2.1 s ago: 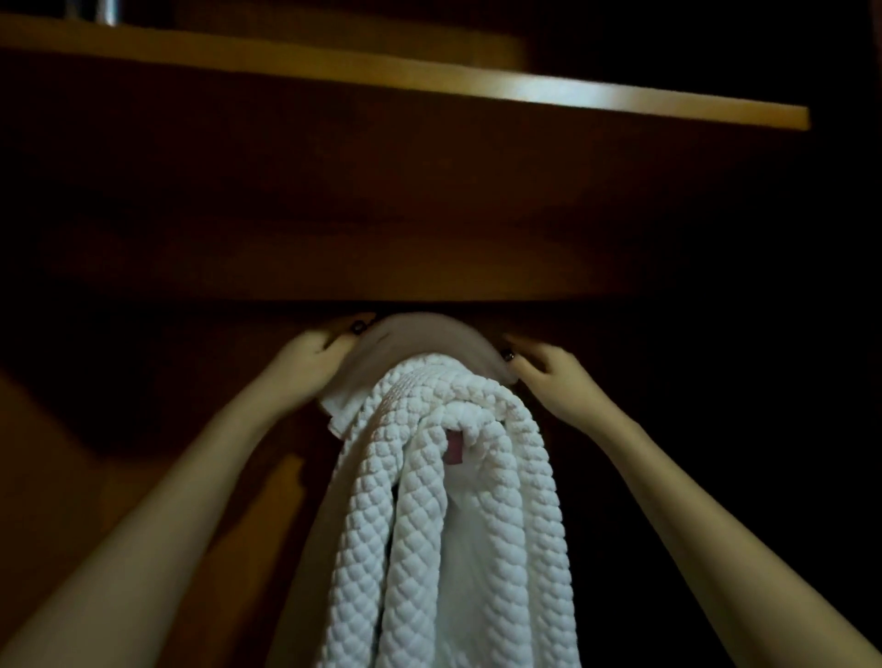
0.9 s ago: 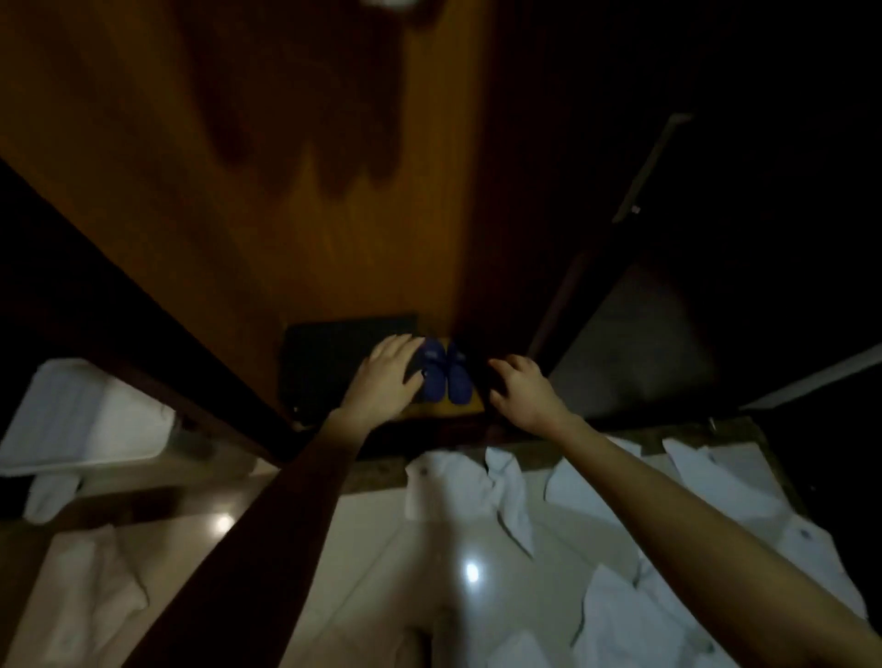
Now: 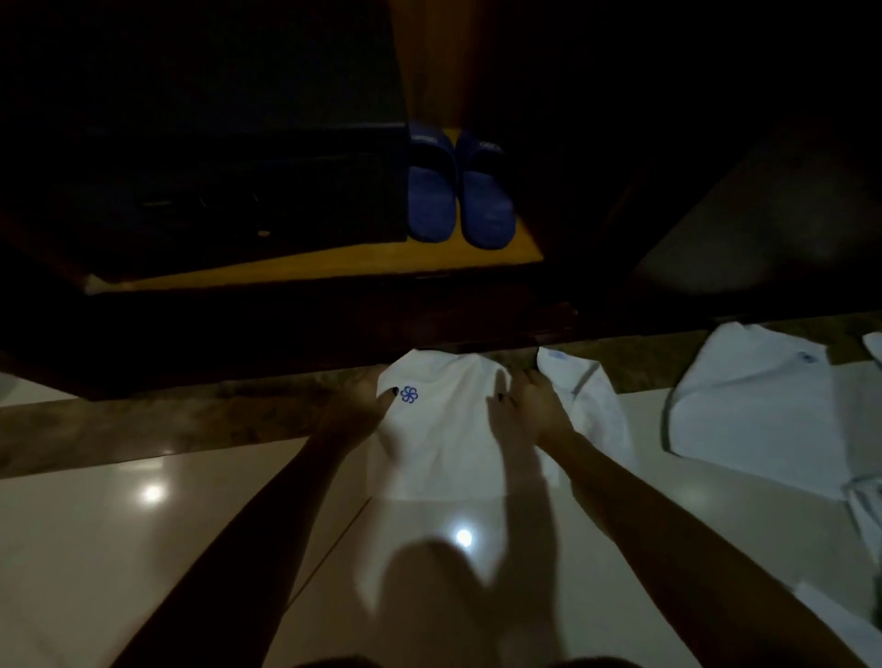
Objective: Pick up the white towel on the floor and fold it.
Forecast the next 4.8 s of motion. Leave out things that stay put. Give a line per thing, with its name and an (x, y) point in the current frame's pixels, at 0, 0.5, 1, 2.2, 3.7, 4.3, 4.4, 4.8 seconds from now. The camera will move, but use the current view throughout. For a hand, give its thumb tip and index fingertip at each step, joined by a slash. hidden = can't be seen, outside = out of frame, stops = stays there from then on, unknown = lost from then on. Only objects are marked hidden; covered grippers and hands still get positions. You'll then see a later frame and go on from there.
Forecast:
small white towel with blue flower logo: (445, 424) (459, 384) hidden hidden hidden hidden hidden hidden
left hand: (393, 393)/(382, 369) (366, 350)/(364, 358) unknown
right hand: (499, 390)/(510, 369) (519, 407)/(542, 406) unknown

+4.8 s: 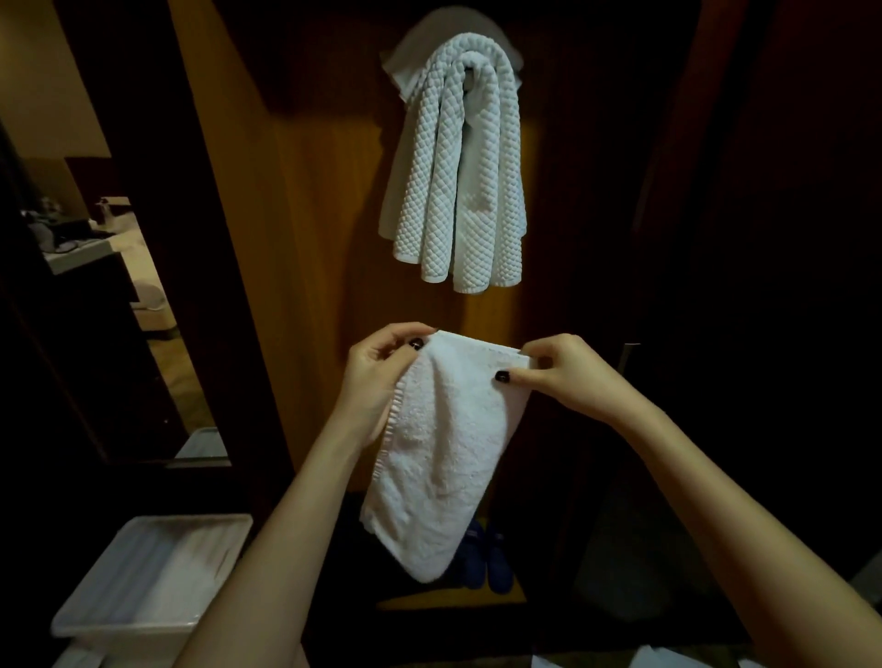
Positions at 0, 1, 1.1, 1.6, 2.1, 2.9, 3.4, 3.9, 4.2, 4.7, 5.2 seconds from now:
small white towel with blue flower logo: (444, 448) (485, 469) (481, 469) (465, 466) (474, 454) (452, 455) (457, 434) (450, 355) (450, 351) (466, 361) (454, 345)
left hand: (427, 344)/(435, 329) (435, 350)/(440, 338) (442, 352)/(451, 341) (463, 358)/(469, 345) (472, 349)/(482, 342) (448, 357)/(441, 318) (453, 336)/(462, 303) (427, 283)/(426, 247) (415, 291)/(400, 254) (429, 283)/(428, 252) (414, 265)/(410, 232)
right hand: (494, 372)/(527, 387) (497, 353)/(489, 350) (492, 369)/(468, 351) (466, 376)/(483, 361) (459, 379)/(475, 368) (456, 351)/(454, 350) (477, 278)/(476, 289) (472, 389)/(481, 408) (493, 411)/(498, 411) (501, 419)/(513, 458) (499, 403)/(520, 439)

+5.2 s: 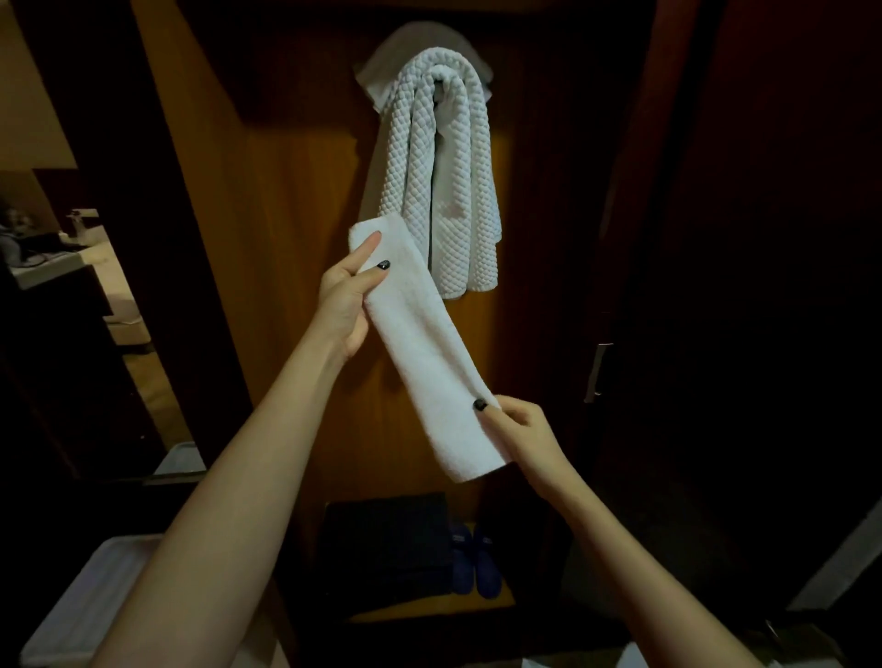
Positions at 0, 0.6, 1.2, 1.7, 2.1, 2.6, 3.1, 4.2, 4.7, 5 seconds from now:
small white towel with blue flower logo: (427, 348) (416, 349) (401, 349) (398, 282) (418, 142) (418, 21) (431, 33) hidden (433, 51) (433, 51)
left hand: (387, 272)/(382, 240) (376, 283)/(360, 252) (364, 287)/(349, 256) (338, 247)/(330, 207) (333, 154)/(328, 122) (340, 50)/(349, 28) (360, 54)/(366, 45) unknown
right hand: (472, 404)/(494, 439) (480, 402)/(492, 409) (473, 410)/(484, 423) (505, 334)/(519, 340) (536, 143)/(536, 141) (520, 29)/(503, 18) (504, 55)/(498, 49) unknown

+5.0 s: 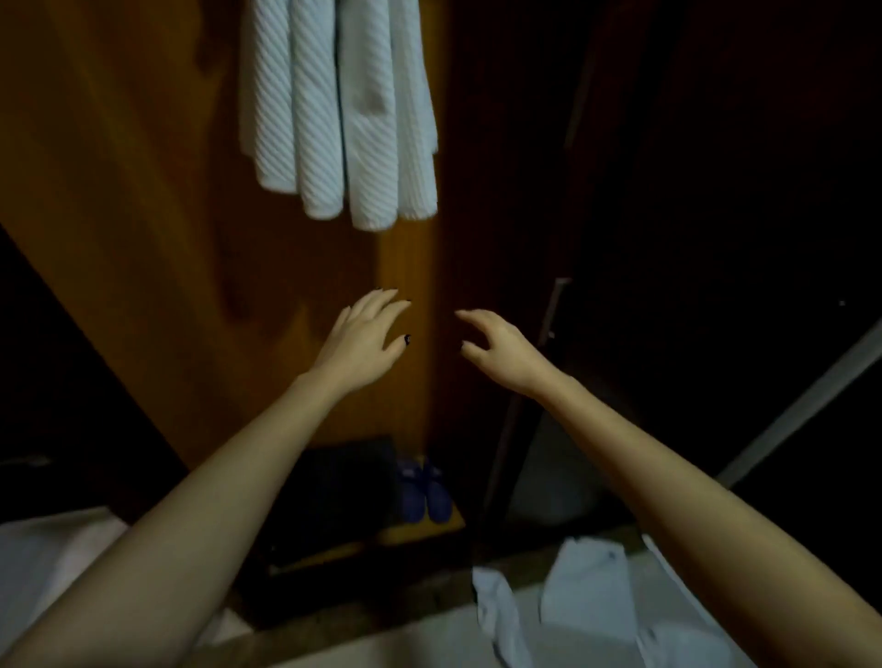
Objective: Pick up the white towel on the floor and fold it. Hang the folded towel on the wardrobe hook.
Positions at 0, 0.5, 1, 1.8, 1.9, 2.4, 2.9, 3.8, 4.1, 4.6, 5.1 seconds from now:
small white towel with blue flower logo: (500, 616) (500, 616) (500, 616) (523, 642) (530, 641) (562, 604) (520, 603) (310, 449) (326, 442) (377, 371) (350, 393)
left hand: (405, 332)/(406, 295) (487, 551)/(489, 530) (505, 650)/(515, 626) (504, 660)/(503, 637) (506, 651)/(503, 637) (523, 605)/(516, 599) (467, 521)/(459, 533) (243, 299)/(237, 300) (245, 266)/(278, 250) (297, 292)/(278, 304) (277, 262)/(246, 273)
right hand: (461, 343)/(460, 308) (555, 598)/(562, 578) outside/(541, 657) (537, 651)/(537, 654) (538, 642)/(536, 639) (582, 601)/(577, 608) (544, 517)/(537, 531) (411, 338)/(372, 353) (314, 348)/(341, 356) (380, 285)/(417, 294) (388, 253)/(410, 264)

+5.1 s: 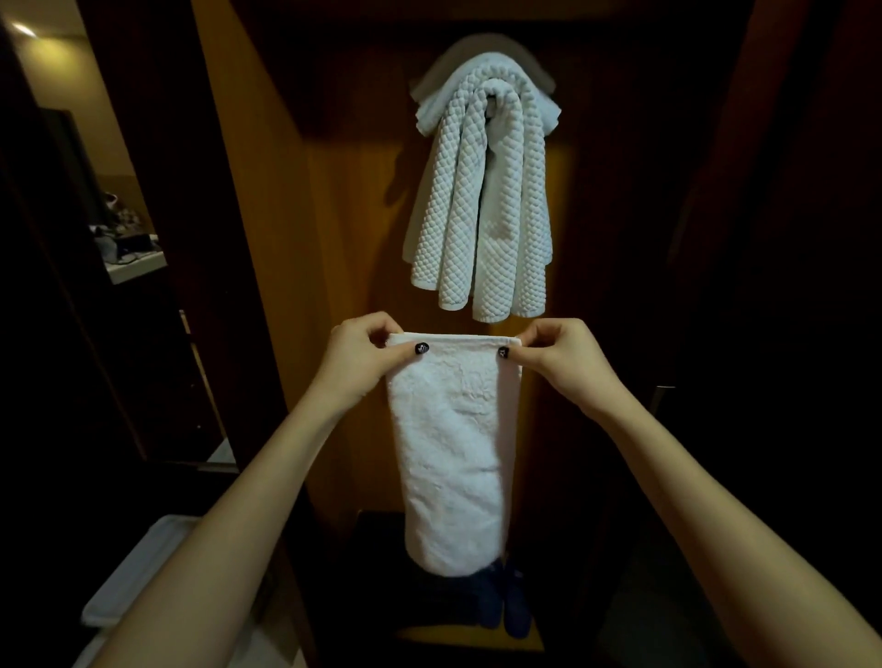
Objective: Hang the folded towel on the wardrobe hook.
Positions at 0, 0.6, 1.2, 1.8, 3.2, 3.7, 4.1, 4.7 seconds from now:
small white towel with blue flower logo: (455, 448) (472, 444) (484, 458) (484, 437) (468, 349) (455, 365) (469, 354) (491, 347)
left hand: (423, 345)/(405, 350) (413, 351)/(412, 326) (467, 389)/(453, 392) (475, 379)/(456, 374) (444, 276)/(443, 253) (416, 297)/(410, 274) (430, 292)/(422, 268) (459, 275)/(457, 247)
right hand: (499, 347)/(514, 357) (495, 338)/(491, 331) (502, 370)/(500, 365) (500, 354)/(500, 356) (500, 401)/(502, 377) (508, 443)/(520, 423) (540, 435)/(548, 438) (552, 435)/(559, 431)

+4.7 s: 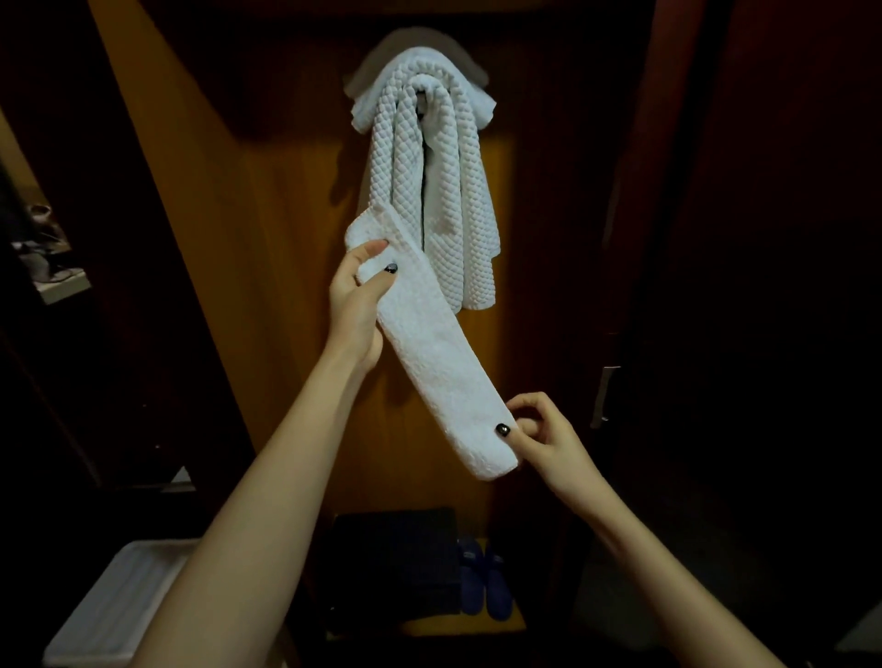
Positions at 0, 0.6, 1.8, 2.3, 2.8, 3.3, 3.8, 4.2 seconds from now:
small white towel with blue flower logo: (431, 344) (428, 350) (445, 221) (411, 36) (411, 30) (421, 48) stops
left hand: (395, 275)/(390, 247) (401, 263)/(401, 234) (347, 200)/(345, 176) (320, 32)/(310, 3) (341, 34)/(337, 13) (359, 84)/(366, 81) (358, 55)/(364, 80) (390, 36)/(410, 52)
right hand: (497, 425)/(503, 420) (477, 432)/(481, 450) (552, 220)/(554, 205) (508, 36)/(499, 17) (489, 23)/(487, 17) (481, 94)/(473, 95) (473, 49)/(461, 58) (460, 48)/(447, 75)

